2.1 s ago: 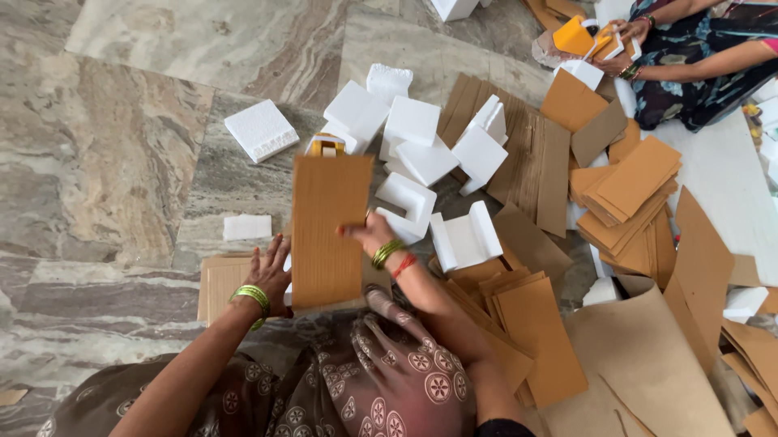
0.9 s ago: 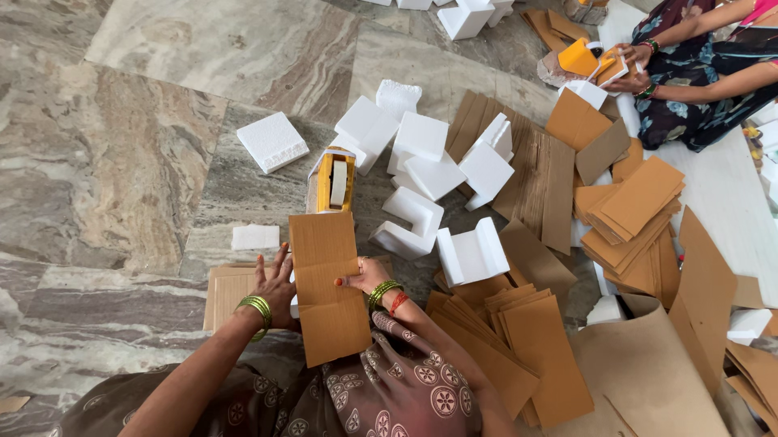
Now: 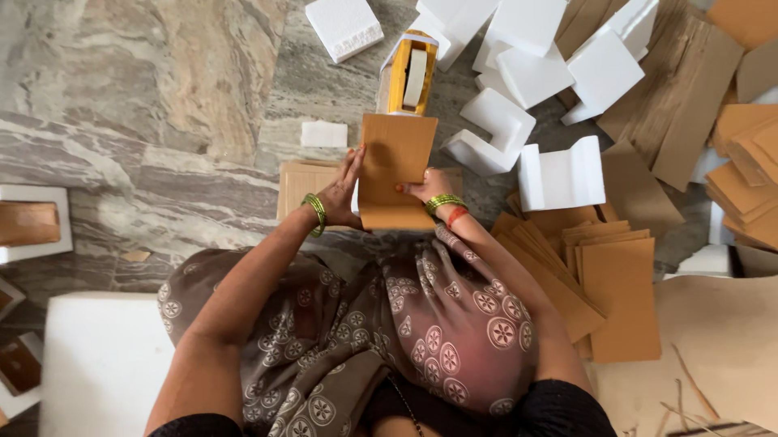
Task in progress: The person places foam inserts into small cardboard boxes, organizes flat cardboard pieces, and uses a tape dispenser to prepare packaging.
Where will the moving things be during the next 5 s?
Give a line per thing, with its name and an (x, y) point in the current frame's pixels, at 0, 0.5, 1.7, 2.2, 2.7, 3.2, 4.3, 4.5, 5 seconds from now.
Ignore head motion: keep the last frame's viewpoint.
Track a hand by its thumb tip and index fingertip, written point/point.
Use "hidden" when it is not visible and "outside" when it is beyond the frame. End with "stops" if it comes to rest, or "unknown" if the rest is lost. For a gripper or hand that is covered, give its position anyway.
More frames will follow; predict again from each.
orange cardboard sheet: (396, 170) (381, 188) (381, 203) (376, 208) (376, 207) (372, 217) (382, 195) stops
white U-shaped foam insert: (356, 194) (387, 186) (382, 201) (377, 205) (376, 204) (370, 215) (381, 196) (390, 197) (390, 197)
left hand: (370, 228)/(361, 146) (369, 230)/(375, 153) (358, 248)/(376, 179) (357, 248)/(374, 180) (355, 245)/(375, 179) (370, 202)/(369, 172) (384, 180)/(383, 155) (390, 178)/(394, 160) (385, 179)/(395, 162)
right hand: (398, 189)/(407, 181) (383, 191)/(399, 174) (411, 170)/(414, 157) (388, 187)/(393, 161) (388, 187)/(390, 167) (389, 194)/(385, 178) (415, 161)/(411, 155) (438, 126)/(434, 125) (424, 144)/(422, 140)

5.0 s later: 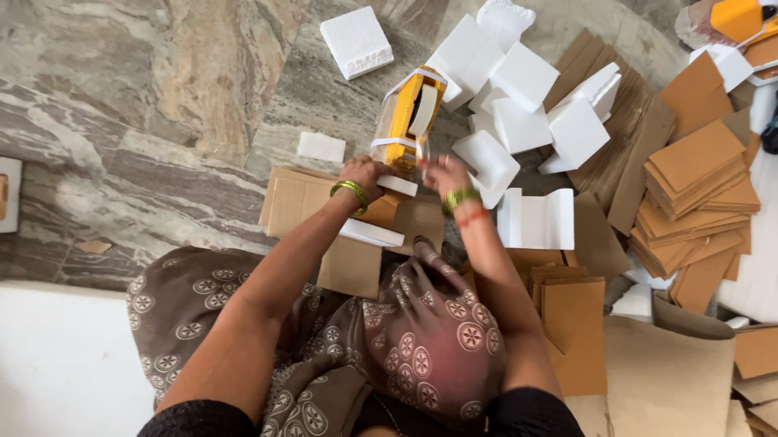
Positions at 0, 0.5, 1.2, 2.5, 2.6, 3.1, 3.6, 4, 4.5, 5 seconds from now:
orange cardboard sheet: (381, 210) (381, 213) (382, 214) (382, 215) (379, 219) (390, 223) (381, 223) (379, 224) (396, 226) (394, 227)
white U-shaped foam insert: (383, 210) (383, 212) (382, 212) (382, 215) (379, 218) (391, 222) stops
brown creased cardboard strip: (351, 265) (352, 262) (357, 265) (359, 268) (359, 273) (356, 274) (360, 277) (361, 272) (364, 281) (367, 274)
left hand: (381, 191)/(393, 177) (377, 189)/(393, 178) (377, 187)/(392, 178) (379, 196)/(390, 181) (377, 202)/(382, 182) (390, 201)/(392, 181) stops
right hand: (424, 164)/(422, 159) (395, 216)/(393, 213) (400, 194)/(408, 194) (399, 179)/(397, 183) (400, 181)/(393, 184) (403, 144)/(406, 152) (390, 221)/(388, 221) (387, 214)/(389, 211) (422, 173)/(422, 172) (401, 169)/(400, 173)

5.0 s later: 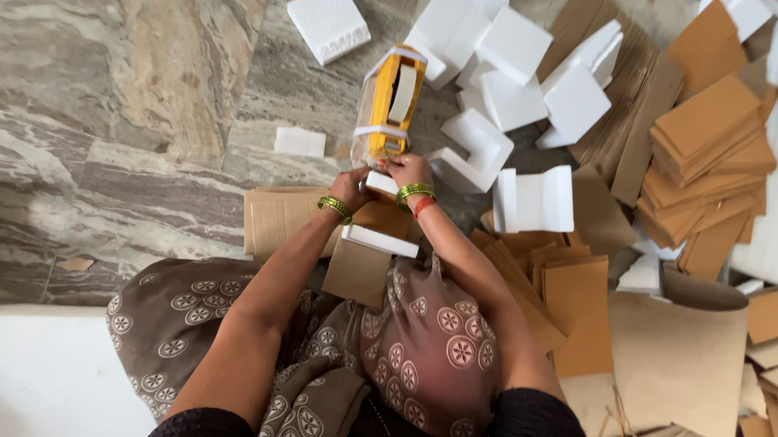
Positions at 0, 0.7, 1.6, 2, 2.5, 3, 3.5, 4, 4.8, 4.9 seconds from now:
orange cardboard sheet: (383, 218) (386, 214) (365, 214) (353, 227) (358, 233) (363, 238) (364, 229) stops
white U-shaped foam insert: (383, 215) (385, 209) (363, 203) (356, 226) (356, 233) (362, 238) (364, 228) (362, 230) (365, 226) (366, 225)
brown creased cardboard strip: (357, 269) (358, 270) (330, 203) hidden hidden hidden hidden hidden hidden hidden
left hand: (379, 194)/(373, 176) (378, 196)/(372, 173) (369, 229)/(336, 200) (335, 205)/(350, 188) (342, 204)/(368, 194) (350, 211)/(371, 197) (352, 206)/(370, 189) stops
right hand: (388, 156)/(387, 160) (383, 198)/(392, 172) (375, 203)/(398, 204) (424, 282)/(415, 278) outside (414, 219)/(409, 187) (384, 210)/(385, 188) (391, 145)/(391, 149) (382, 221)/(389, 215) (387, 212)/(392, 210)

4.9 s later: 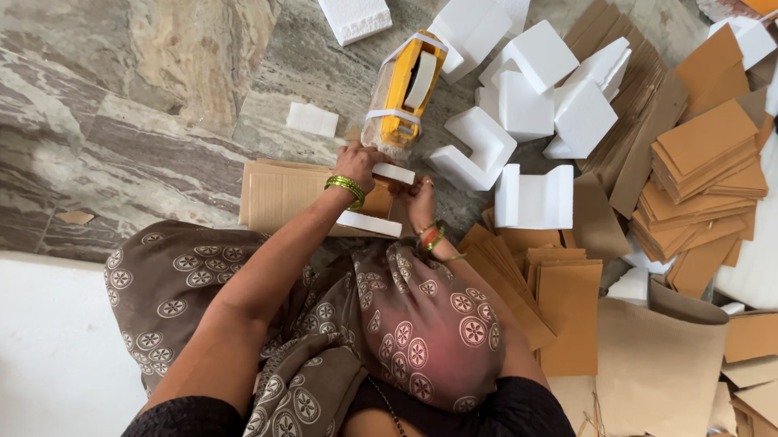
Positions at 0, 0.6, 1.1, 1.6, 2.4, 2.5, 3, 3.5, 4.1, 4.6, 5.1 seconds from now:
orange cardboard sheet: (378, 202) (381, 203) (384, 202) (383, 203) (391, 202) (390, 200) (385, 209) (390, 208) (391, 206) (395, 207) (402, 202)
white U-shaped foam insert: (381, 199) (380, 204) (381, 203) (383, 203) (393, 201) (392, 198) (397, 206) (393, 206) (391, 204) (396, 206) (406, 205)
left hand: (368, 175)/(389, 166) (364, 177)/(387, 164) (369, 182)/(389, 167) (374, 181)/(391, 165) (387, 180)/(389, 155) (389, 180)/(390, 156) (383, 189)/(400, 165) (385, 190)/(386, 169) (387, 188)/(386, 167) (382, 192)/(378, 170) (380, 191)/(368, 167)
right hand: (401, 190)/(405, 187) (414, 151)/(407, 146) (407, 146)/(401, 146) (400, 161)/(395, 158) (402, 134)/(404, 135) (402, 170)/(402, 164) (391, 199)/(389, 195) (413, 170)/(414, 175) (392, 154)/(394, 151) (388, 179)/(395, 163) (426, 199)/(442, 183)

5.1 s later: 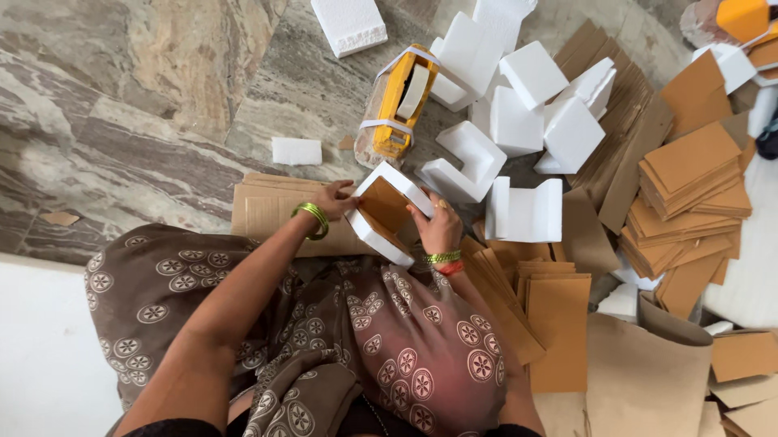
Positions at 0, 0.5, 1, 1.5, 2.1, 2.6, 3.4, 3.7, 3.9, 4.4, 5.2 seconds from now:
orange cardboard sheet: (385, 209) (380, 213) (380, 210) (375, 208) (377, 207) (384, 201) (369, 220) (375, 222) (373, 224) (367, 227) (469, 188)
white U-shaped foam insert: (389, 212) (380, 202) (381, 200) (379, 198) (384, 205) (387, 198) (372, 212) (376, 214) (375, 215) (370, 219) (468, 181)
brown creased cardboard strip: (365, 237) (337, 225) (339, 222) (337, 221) (344, 229) (344, 225) (326, 229) (332, 234) (332, 235) hidden hidden
left hand: (364, 198)/(353, 174) (361, 186)/(365, 178) (370, 183)/(376, 166) (371, 186)/(378, 169) (374, 188)/(374, 171) (368, 184)/(372, 167) (361, 192)/(367, 178) (363, 197)/(369, 181) (361, 197)/(367, 181) (357, 200)/(366, 185) (291, 188)/(279, 165)
right hand: (408, 206)/(425, 192) (430, 172)/(429, 171) (409, 158)/(407, 156) (388, 211)/(396, 203) (379, 199)/(379, 195) (378, 227)/(372, 225) (390, 158)/(386, 160) (388, 149)/(385, 153) (376, 166)/(382, 171) (390, 185)/(394, 187) (437, 204)/(431, 187)

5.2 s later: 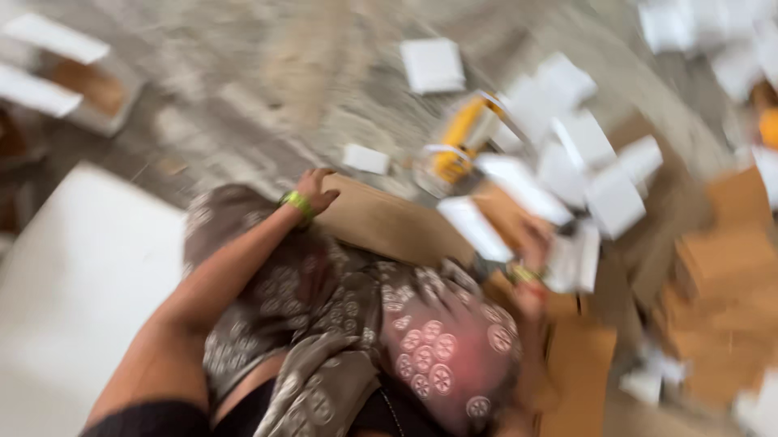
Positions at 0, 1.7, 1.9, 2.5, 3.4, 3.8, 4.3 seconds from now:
white U-shaped foam insert: (502, 187) (502, 187) (502, 187) (504, 174) (449, 215) (447, 218) (411, 198)
white U-shaped foam insert: (574, 257) (574, 257) (574, 257) (574, 257) (512, 193) (503, 193) (497, 194)
brown creased cardboard strip: (389, 222) (389, 222) (389, 222) (387, 187) (376, 176) (371, 178) (355, 171)
left hand: (336, 191)/(331, 169) (333, 217)/(337, 208) (311, 204)/(310, 182) (320, 196)/(304, 165) (337, 197)/(324, 161) (330, 183)/(326, 173) (329, 184)/(329, 178)
right hand: (470, 224)/(467, 209) outside (475, 230)/(471, 202) (482, 212)/(506, 204) (426, 240)/(443, 217) (422, 232)/(446, 217) (377, 208)/(397, 191)

